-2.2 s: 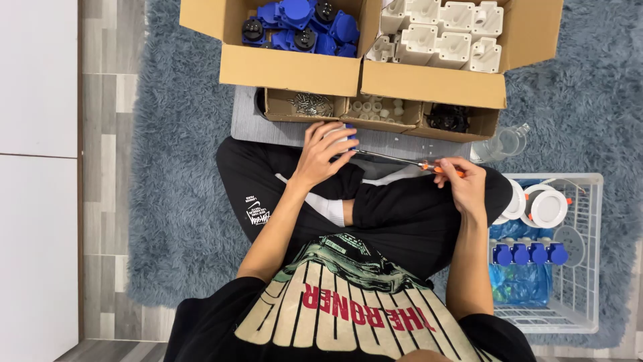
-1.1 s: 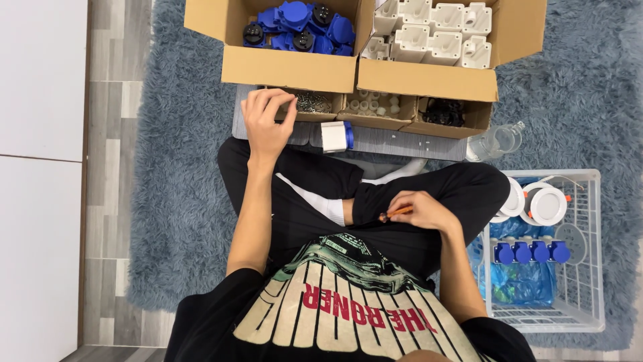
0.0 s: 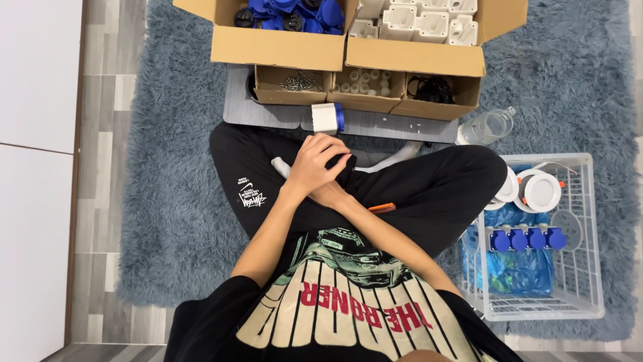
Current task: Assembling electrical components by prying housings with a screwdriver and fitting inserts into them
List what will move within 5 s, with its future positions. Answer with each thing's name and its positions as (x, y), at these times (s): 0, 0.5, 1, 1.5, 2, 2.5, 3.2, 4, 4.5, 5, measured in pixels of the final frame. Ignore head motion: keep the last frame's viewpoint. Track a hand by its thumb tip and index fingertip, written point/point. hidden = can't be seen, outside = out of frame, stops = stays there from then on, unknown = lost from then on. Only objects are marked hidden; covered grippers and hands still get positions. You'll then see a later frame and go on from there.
white plastic housing: (323, 119) (323, 119) (332, 127) (330, 129) (333, 133) (335, 133) (340, 147) stops
blue and black socket insert: (340, 117) (340, 117) (344, 125) (339, 127) (334, 127) (336, 124) (341, 167) (325, 176) (326, 180) (320, 184)
left hand: (347, 154)/(348, 152) (349, 155)/(348, 153) (341, 144)/(348, 114) (333, 140)/(344, 123) (341, 138)/(342, 112) (341, 135)/(343, 110) (357, 170)/(347, 149) (339, 179)/(324, 161) (340, 181)/(322, 162) (335, 187)/(315, 167)
right hand: (302, 199)/(302, 178) (295, 194)/(299, 166) (289, 187)/(297, 155) (292, 185)/(300, 156) (291, 182)/(298, 153) (292, 181)/(299, 153) (291, 182)/(296, 156) (345, 213)/(342, 191) (309, 179)/(303, 164) (344, 165)/(340, 158)

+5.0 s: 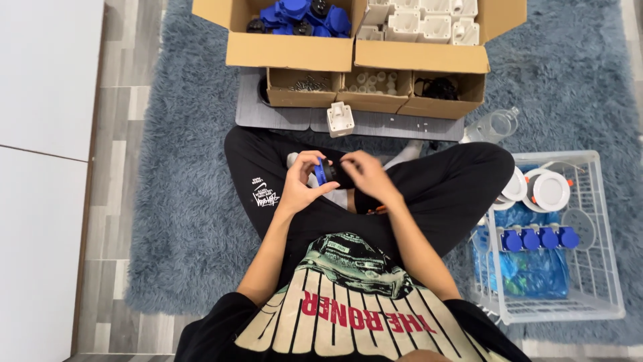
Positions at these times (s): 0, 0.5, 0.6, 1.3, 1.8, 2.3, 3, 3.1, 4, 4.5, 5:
orange-handled screwdriver: (370, 213) (370, 213) (370, 213) (370, 213) (370, 213) (376, 211) (371, 217) (370, 217) (379, 202) (371, 202) (372, 204)
blue and black socket insert: (323, 172) (344, 175) (344, 177) (312, 167) (305, 164) (309, 166) (308, 168) (307, 168) (310, 176) stops
left hand: (338, 184)/(319, 165) (356, 194)/(342, 169) (357, 196)/(342, 171) (317, 175)/(307, 157) (294, 163)/(305, 145) (292, 161)/(310, 150) (291, 161)/(310, 154) (290, 161)/(310, 155) (317, 162)/(319, 168) (324, 165)/(323, 171) (322, 164)/(320, 170)
right hand: (347, 166)/(343, 159) (353, 168)/(348, 161) (355, 167)/(349, 165) (487, 76)/(485, 72) (404, 177)/(405, 173) (377, 211)/(386, 205) (369, 218)/(376, 210) (370, 218)/(374, 207) (395, 213)/(391, 203) (385, 213)/(384, 203) (383, 214)/(383, 201)

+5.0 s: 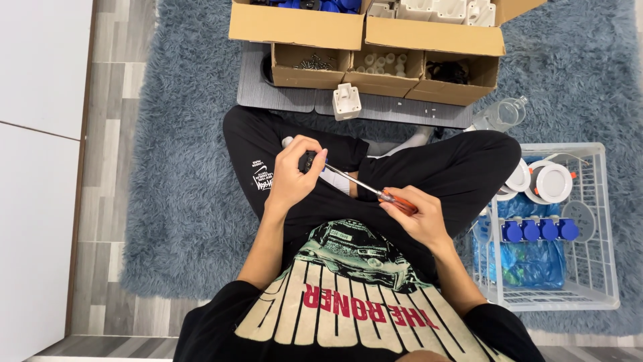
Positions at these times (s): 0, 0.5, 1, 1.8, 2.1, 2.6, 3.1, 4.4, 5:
orange-handled screwdriver: (375, 192) (369, 194) (364, 200) (360, 199) stops
right hand: (384, 204)/(384, 190) (380, 205)/(376, 197) (378, 203)/(366, 206) (370, 209)/(363, 202) (370, 205)/(359, 207) (366, 210)/(358, 203) (370, 208)/(359, 205) (369, 202)/(362, 196) (366, 205)/(359, 202)

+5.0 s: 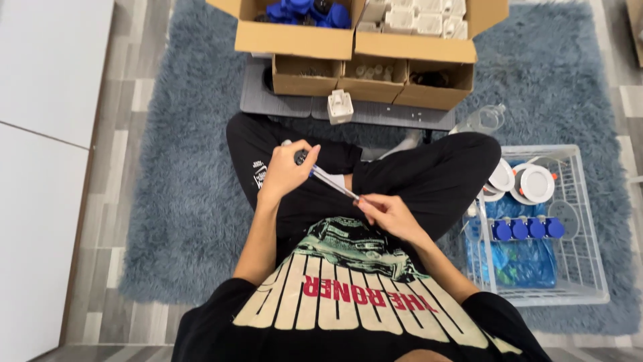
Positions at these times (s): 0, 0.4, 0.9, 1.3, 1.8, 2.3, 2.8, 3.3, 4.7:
orange-handled screwdriver: (355, 197) (356, 198) (356, 201) (354, 200) (358, 200) (356, 204) (343, 203) (352, 200) (348, 216)
blue and black socket insert: (303, 159) (302, 157) (315, 161) (300, 152) (306, 158) (306, 160) (296, 153) (276, 154) (312, 165)
left hand: (318, 151)/(313, 160) (319, 147)/(313, 157) (329, 153)/(325, 162) (318, 141)/(311, 152) (324, 148)/(316, 160) (321, 149)/(316, 162) (307, 140)/(304, 155) (292, 146)/(284, 153) (329, 180)/(322, 149)
right hand: (363, 205)/(356, 203) (363, 211)/(363, 200) (360, 210)/(361, 199) (362, 213)/(363, 204) (365, 213)/(366, 202) (369, 210)/(359, 208) (355, 205)/(344, 212) (362, 211)/(361, 202) (352, 208)/(340, 191)

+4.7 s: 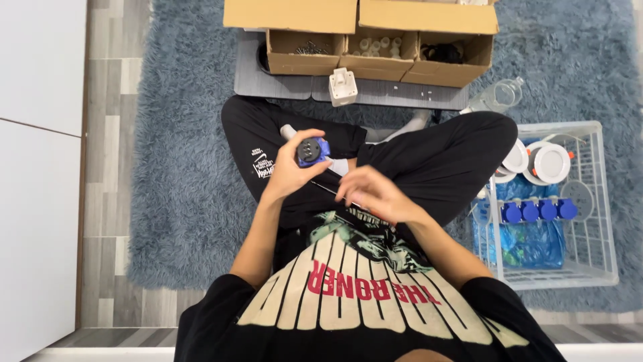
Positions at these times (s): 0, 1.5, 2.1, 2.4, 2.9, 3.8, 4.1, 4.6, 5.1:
blue and black socket insert: (312, 151) (354, 174) (355, 164) (354, 156) (352, 166) stops
left hand: (331, 167)/(323, 134) (344, 153)/(361, 177) (348, 154)/(360, 148) (357, 163)/(357, 143) (361, 181)/(359, 149) (359, 183)/(358, 153) (354, 173)/(355, 152) (360, 181)/(360, 156) (356, 172)/(358, 153)
right hand: (355, 196)/(343, 178) (372, 168)/(366, 161) (347, 177)/(365, 147) (361, 167)/(368, 143) (365, 169)/(365, 155) (365, 173)/(365, 152) (361, 176)/(362, 159) (369, 169)/(364, 150) (362, 178)/(360, 162)

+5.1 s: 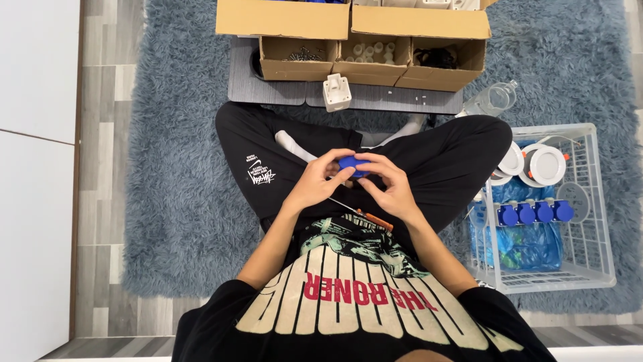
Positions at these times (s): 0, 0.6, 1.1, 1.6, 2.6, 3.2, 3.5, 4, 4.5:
white plastic housing: (337, 93) (337, 93) (337, 93) (337, 93) (356, 98) (357, 102) stops
blue and black socket insert: (352, 166) (329, 77) hidden hidden hidden hidden hidden hidden hidden
left hand: (352, 173)/(354, 154) (325, 80)/(324, 70) (277, 64)/(272, 51) (360, 115)/(326, 83) (366, 115)/(353, 88) (366, 121)/(355, 92) (361, 117)/(356, 89) stops
right hand: (358, 179)/(355, 164) (388, 148)/(387, 137) (393, 135)/(394, 126) (380, 113)/(388, 97) (387, 110)/(386, 106) (375, 100)/(372, 96) (360, 93)/(355, 89) stops

